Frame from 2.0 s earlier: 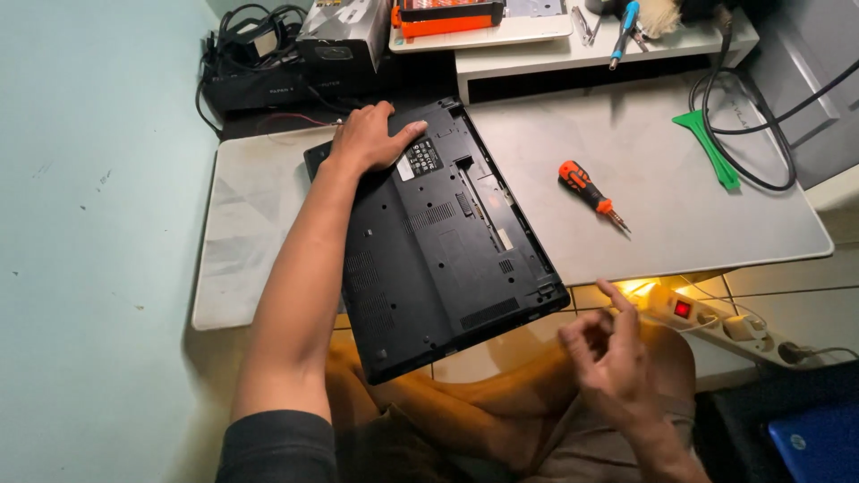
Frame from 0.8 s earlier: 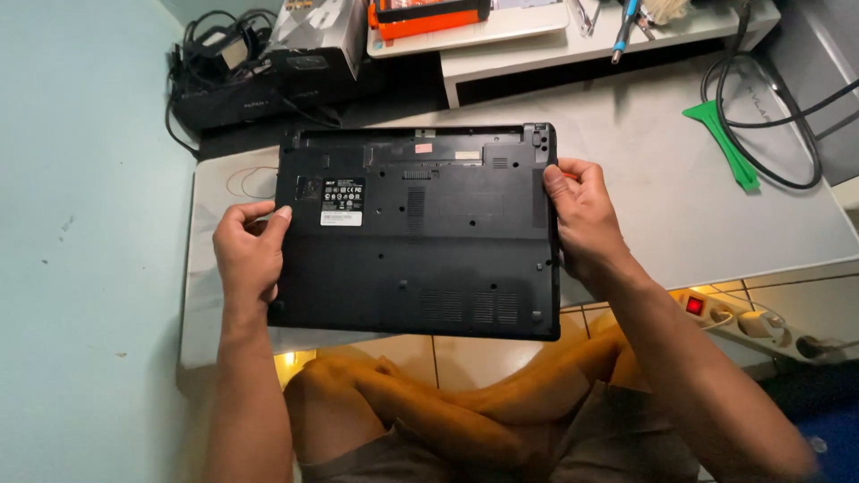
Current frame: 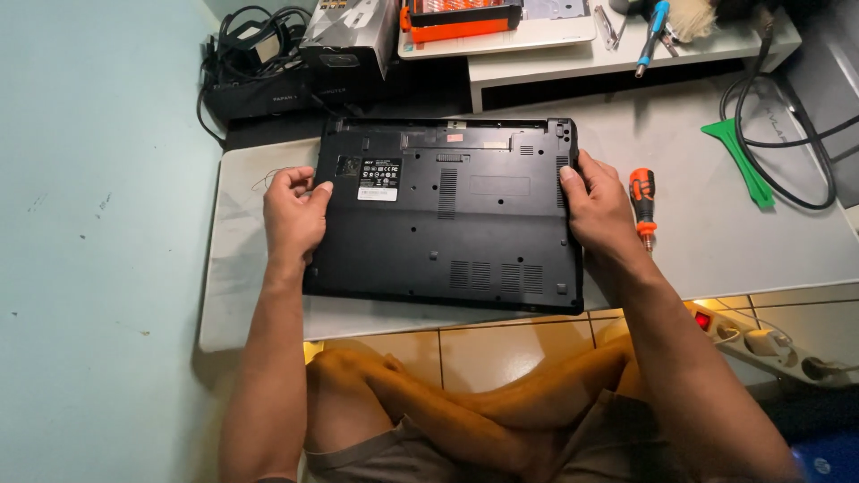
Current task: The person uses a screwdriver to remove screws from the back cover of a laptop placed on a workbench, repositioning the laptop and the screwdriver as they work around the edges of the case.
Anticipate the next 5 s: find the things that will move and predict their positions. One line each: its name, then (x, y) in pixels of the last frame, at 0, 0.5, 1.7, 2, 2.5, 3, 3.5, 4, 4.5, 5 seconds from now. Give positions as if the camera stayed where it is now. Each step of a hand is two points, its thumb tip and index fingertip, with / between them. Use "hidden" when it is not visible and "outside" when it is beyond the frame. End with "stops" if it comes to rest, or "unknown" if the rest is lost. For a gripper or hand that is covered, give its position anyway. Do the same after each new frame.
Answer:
black laptop: (446, 215) (452, 221) (473, 235) stops
orange and black screwdriver: (643, 207) (643, 207) (668, 151) (674, 153) (588, 67) (551, 82) (544, 89) stops
left hand: (329, 185)/(310, 172) (334, 201)/(318, 190) (457, 170)/(450, 164) (518, 136)/(512, 129) (504, 125)/(516, 106) (498, 128)/(510, 115) (507, 126)/(518, 98) (500, 135)/(506, 116) (503, 131)/(495, 140) (497, 129)/(492, 137)
right hand: (560, 176)/(570, 152) (572, 219)/(586, 193) (650, 127)/(651, 101) (637, 137)/(641, 104) (537, 72)/(572, 12) (519, 93)/(544, 37) (528, 97)/(531, 39) (530, 89)/(526, 45) stops

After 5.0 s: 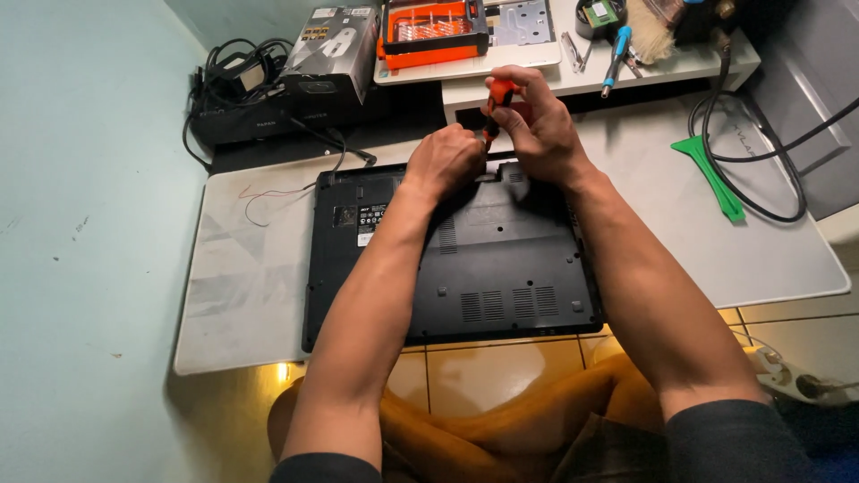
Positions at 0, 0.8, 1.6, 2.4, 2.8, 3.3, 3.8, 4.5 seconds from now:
orange and black screwdriver: (495, 113) (491, 107) (494, 102) (505, 95) (537, 70) (511, 114) (518, 127) (615, 183)
left hand: (475, 150)/(471, 158) (479, 151)/(471, 160) (480, 149)/(471, 162) (489, 164)/(484, 153) (481, 129)/(479, 129) (485, 107)/(485, 126) (501, 124)/(500, 151) (300, 195)/(304, 187)
right hand: (495, 117)/(494, 75) (498, 108)/(491, 63) (496, 105)/(496, 57) (500, 107)/(515, 46) (530, 73)/(564, 14) (480, 135)/(485, 112) (494, 141)/(508, 137) (608, 221)/(622, 214)

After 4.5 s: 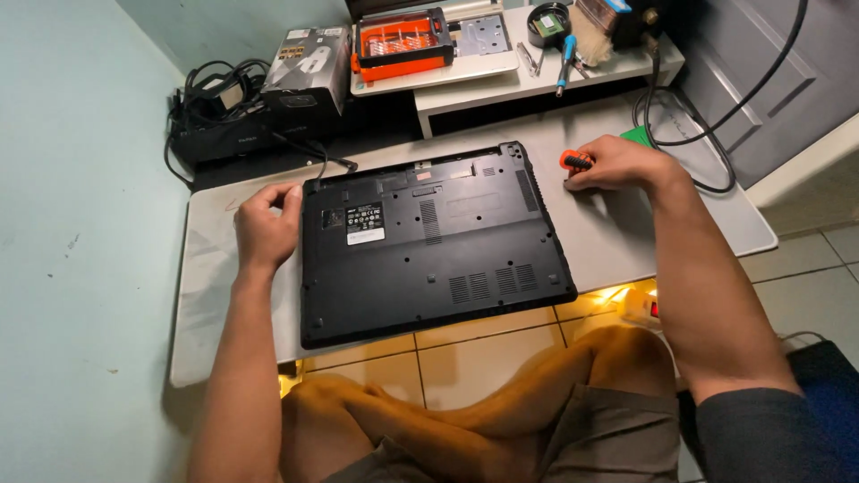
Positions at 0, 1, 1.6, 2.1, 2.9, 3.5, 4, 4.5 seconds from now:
orange and black screwdriver: (574, 164) (524, 99) (520, 111) stops
left hand: (297, 192)/(299, 185) (304, 213)/(299, 199) (302, 213)/(298, 202) (307, 212)/(299, 201) (331, 170)/(320, 157) (513, 141)/(520, 121) (517, 150)/(514, 134) (516, 147)/(521, 130)
right hand: (571, 197)/(583, 190) (515, 103)/(521, 79) (525, 122)/(515, 73) (512, 119)/(504, 82) (516, 105)/(507, 70) (519, 104)/(509, 77) (512, 109)/(510, 77) (514, 108)/(509, 84)

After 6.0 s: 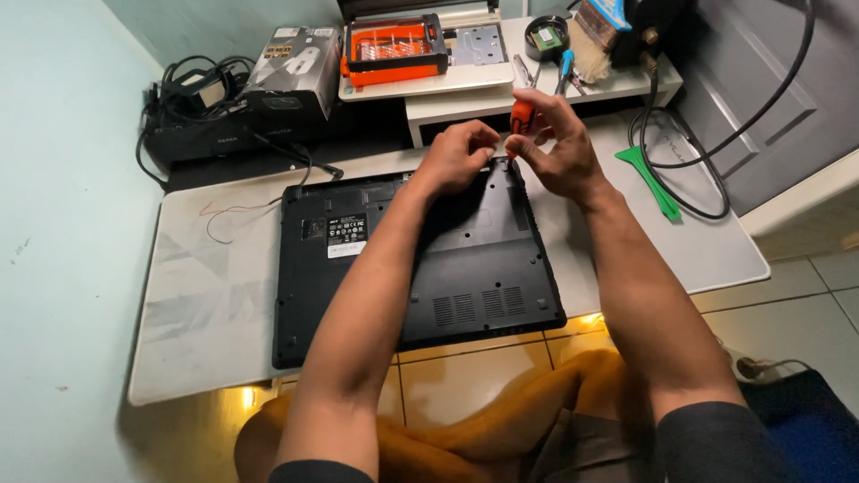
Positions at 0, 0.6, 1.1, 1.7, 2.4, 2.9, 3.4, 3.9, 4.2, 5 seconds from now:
orange and black screwdriver: (518, 130) (516, 125) (530, 113) (521, 128) (515, 135) (515, 135) (518, 140) (514, 142) (515, 146) (528, 130)
left hand: (484, 154)/(494, 142) (377, 189)/(373, 173) (377, 192)/(374, 174) (376, 192)/(372, 176) (378, 193)/(376, 179) (377, 193)/(375, 179) (369, 183)/(369, 167) (297, 212)/(289, 187) (288, 216)/(280, 185) (280, 230)/(282, 207)
right hand: (503, 143)/(514, 95) (499, 161)/(516, 82) (519, 144)/(547, 66) (509, 163)/(525, 87) (502, 148)/(514, 97) (506, 146)/(513, 95) (513, 156)/(518, 95) (509, 159)/(513, 101) (502, 170)/(520, 99) (529, 157)/(536, 92)

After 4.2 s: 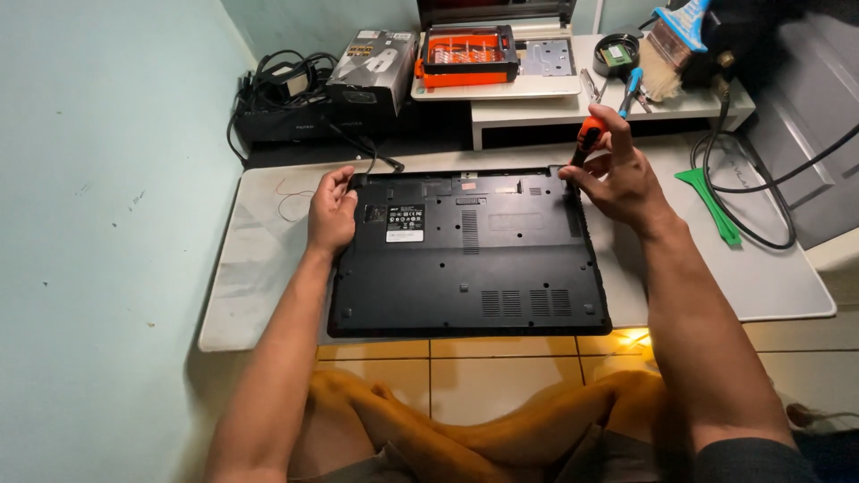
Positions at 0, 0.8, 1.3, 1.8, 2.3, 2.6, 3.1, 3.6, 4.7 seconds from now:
orange and black screwdriver: (582, 148) (598, 133) (453, 103) (353, 140) (345, 151) stops
left hand: (354, 195)/(351, 166) (347, 207)/(351, 186) (345, 205)/(348, 187) (349, 205)/(348, 185) (348, 201)/(348, 184) (349, 200)/(348, 184) (347, 203)/(349, 182) (350, 203)/(350, 183) (361, 172)/(362, 160)
right hand: (565, 171)/(593, 103) (594, 160)/(613, 96) (443, 145)/(468, 49) (358, 169)/(344, 102) (348, 176)/(329, 114) (339, 180)/(326, 118) (322, 156)/(310, 124) (334, 150)/(312, 131) (341, 139)/(322, 125)

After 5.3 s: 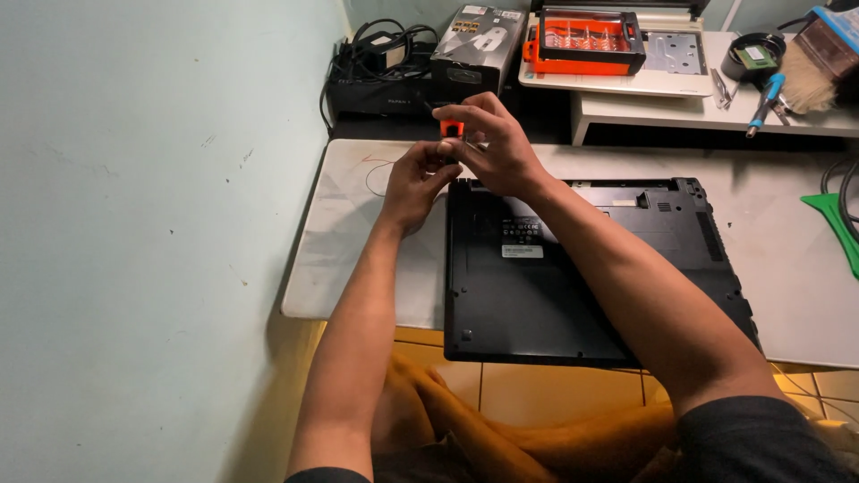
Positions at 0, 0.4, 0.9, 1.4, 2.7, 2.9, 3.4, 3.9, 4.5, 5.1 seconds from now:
left hand: (464, 168)/(455, 154) (456, 164)/(454, 145) (460, 164)/(459, 148) (463, 169)/(459, 152) (459, 175)/(453, 156) (463, 170)/(455, 153) (463, 175)/(454, 159) (462, 172)/(453, 156) (458, 179)/(453, 157) (438, 197)/(450, 184)
right hand: (439, 143)/(436, 114) (455, 125)/(435, 103) (453, 129)/(434, 108) (446, 131)/(433, 106) (445, 142)/(437, 120) (450, 128)/(434, 113) (447, 136)/(435, 111) (440, 142)/(436, 111) (444, 135)/(436, 112) (445, 144)/(435, 107)

